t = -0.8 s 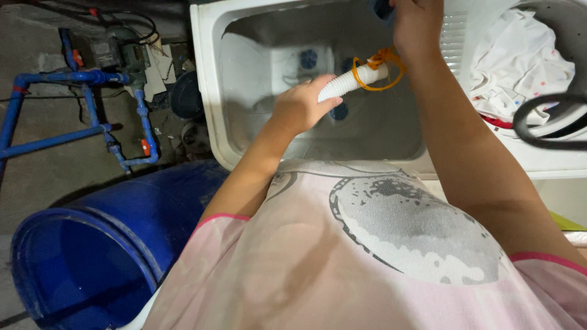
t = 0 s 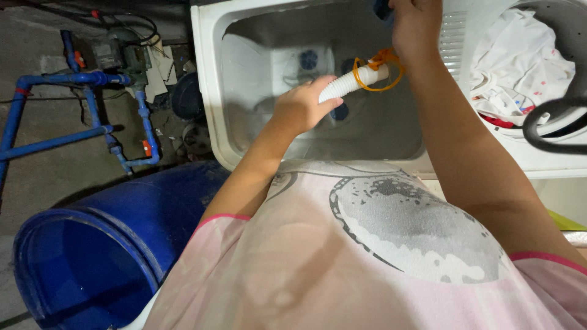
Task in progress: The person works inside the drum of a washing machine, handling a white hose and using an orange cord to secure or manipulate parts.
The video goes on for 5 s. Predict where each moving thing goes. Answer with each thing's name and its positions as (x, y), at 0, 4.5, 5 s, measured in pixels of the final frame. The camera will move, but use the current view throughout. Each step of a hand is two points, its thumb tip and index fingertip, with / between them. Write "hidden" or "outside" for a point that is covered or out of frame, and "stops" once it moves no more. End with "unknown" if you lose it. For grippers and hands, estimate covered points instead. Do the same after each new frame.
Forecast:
left hand: (340, 103)/(333, 78) (341, 96)/(337, 65) (342, 96)/(338, 64)
right hand: outside/(393, 6) (399, 15)/(397, 16) (398, 16)/(398, 17)

